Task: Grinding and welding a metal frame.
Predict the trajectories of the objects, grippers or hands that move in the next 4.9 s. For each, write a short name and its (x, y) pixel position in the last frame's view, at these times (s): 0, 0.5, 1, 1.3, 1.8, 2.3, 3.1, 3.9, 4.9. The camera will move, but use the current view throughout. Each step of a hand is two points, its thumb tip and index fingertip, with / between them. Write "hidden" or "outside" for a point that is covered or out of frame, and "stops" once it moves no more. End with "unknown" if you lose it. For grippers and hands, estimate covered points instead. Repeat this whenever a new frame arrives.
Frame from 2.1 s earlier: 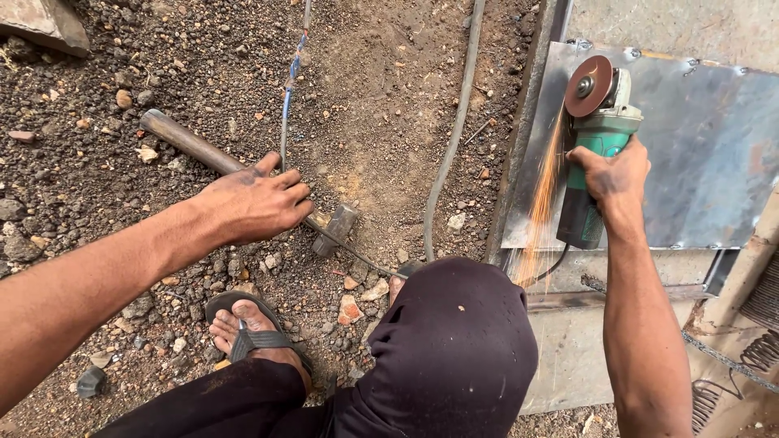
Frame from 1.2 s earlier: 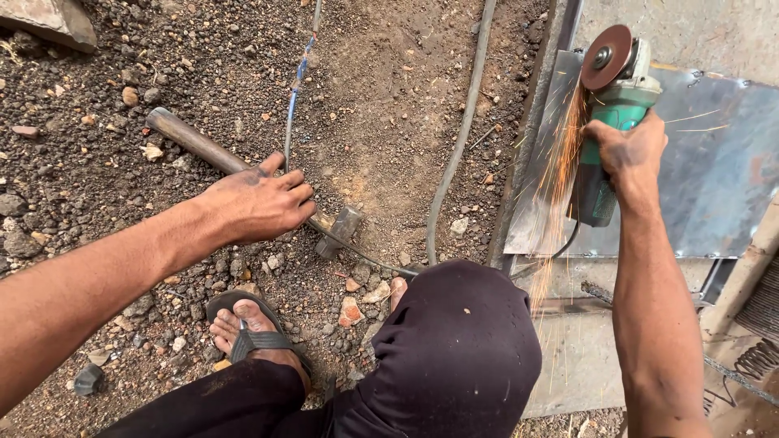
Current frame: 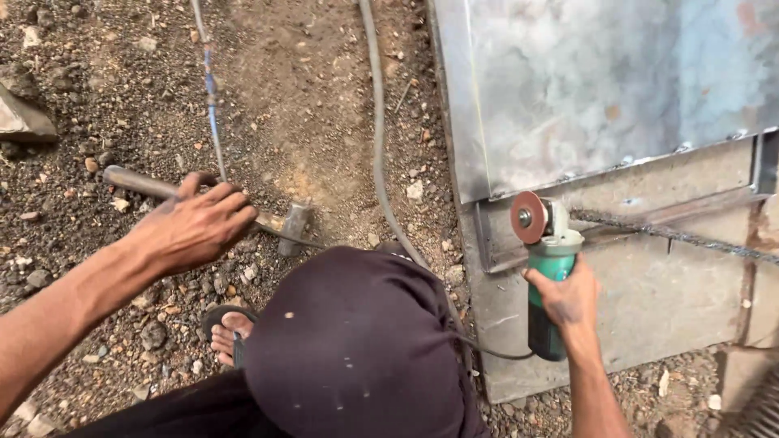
green angle grinder: (550, 265) (529, 254) (533, 252) (533, 248) (532, 248) (537, 244) stops
thin power cord with blue tape: (222, 168) (225, 164) (231, 157) (233, 157) (233, 157) (237, 155) stops
left hand: (245, 224)/(244, 215) (250, 227)/(238, 216) (253, 224)/(243, 213) (253, 222)/(245, 212) (251, 219)/(246, 211) (252, 219)/(252, 209) (253, 217)/(250, 207) (256, 222)/(263, 202) (257, 222)/(262, 203)
right hand: (528, 270)/(556, 253) (510, 259)/(535, 236) (514, 256)/(538, 238) (512, 253)/(534, 236) (512, 255)/(539, 234) (515, 249)/(543, 227) stops

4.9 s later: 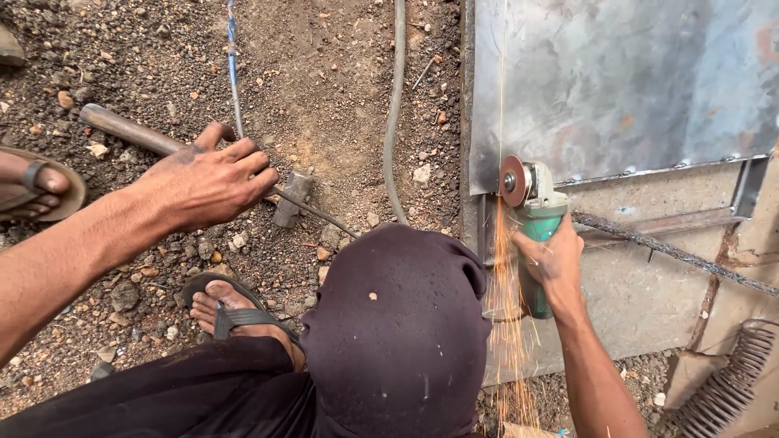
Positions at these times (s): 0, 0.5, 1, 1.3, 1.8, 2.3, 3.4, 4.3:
green angle grinder: (538, 227) (536, 232) (537, 224) (538, 221) (542, 221) (540, 228) (541, 220) (542, 202)
right hand: (515, 233)/(546, 213) (513, 235)/(541, 214) (516, 229)/(547, 209) (515, 228)/(548, 210) (518, 226)/(547, 206) (519, 231)/(546, 212) (517, 226)/(547, 207) (519, 208)/(549, 188)

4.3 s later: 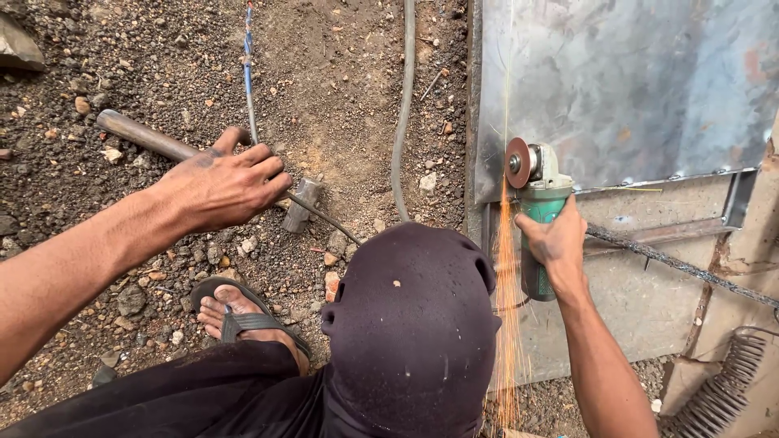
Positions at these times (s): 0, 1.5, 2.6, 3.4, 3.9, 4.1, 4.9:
green angle grinder: (542, 211) (545, 207) (544, 204) (546, 204) (550, 200) stops
right hand: (519, 216)/(548, 197) (524, 212)/(554, 192) (520, 209)/(553, 188) (522, 211)/(554, 192) (526, 206)/(558, 188) stops

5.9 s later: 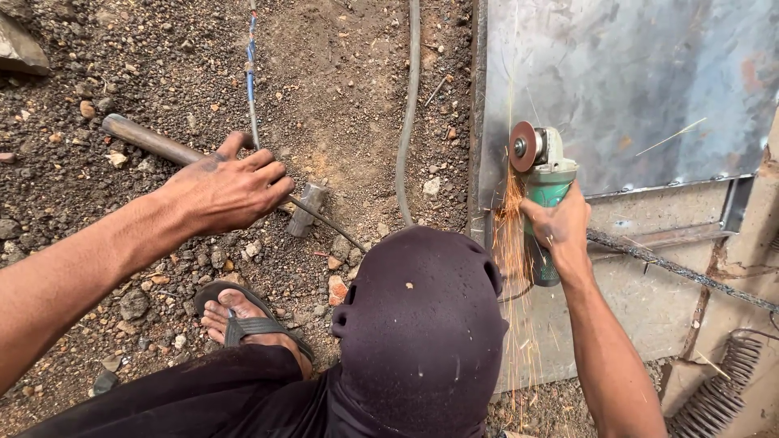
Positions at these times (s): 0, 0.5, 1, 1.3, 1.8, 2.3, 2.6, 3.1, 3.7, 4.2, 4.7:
green angle grinder: (547, 195) (548, 189) (547, 190) (548, 187) (550, 187) (551, 185) (550, 182) (548, 183) (551, 178) stops
right hand: (523, 200)/(550, 182) (525, 195)/(553, 177) (525, 198)/(551, 181) (525, 194)/(552, 174) (525, 195)/(554, 176) (527, 191)/(556, 172) (526, 189)/(558, 171) (527, 191)/(554, 173) (529, 185)/(558, 167) stops

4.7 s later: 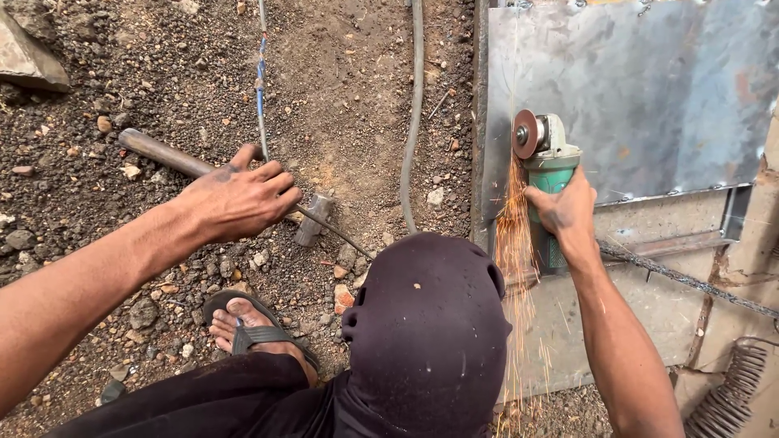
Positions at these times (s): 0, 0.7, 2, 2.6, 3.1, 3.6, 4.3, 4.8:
green angle grinder: (549, 181) (549, 179) (555, 173) (558, 167) (560, 162) stops
right hand: (527, 191)/(554, 172) (528, 188)/(555, 171) (534, 180)/(560, 161) (535, 175)/(565, 158) (537, 171)/(565, 154) (538, 170)/(565, 154) (538, 167)/(563, 148) (538, 164)/(564, 149)

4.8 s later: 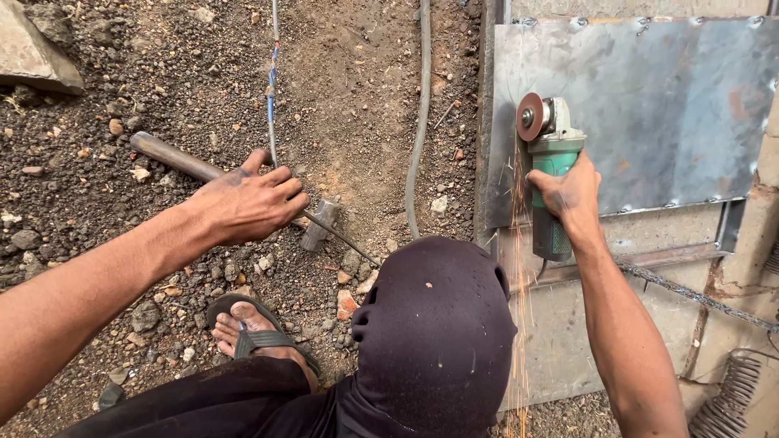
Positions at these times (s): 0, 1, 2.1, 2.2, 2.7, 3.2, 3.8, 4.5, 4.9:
green angle grinder: (553, 165) (552, 162) (553, 155) (553, 154) (554, 148) (552, 141) (555, 144) (557, 140) (557, 137)
right hand: (532, 172)/(557, 158) (532, 170)/(557, 154) (530, 162)/(553, 146) (530, 162)/(554, 145) (532, 156)/(556, 139) (530, 150)/(554, 132) (535, 152)/(559, 135) (535, 147)/(561, 131) (537, 144)/(561, 129)

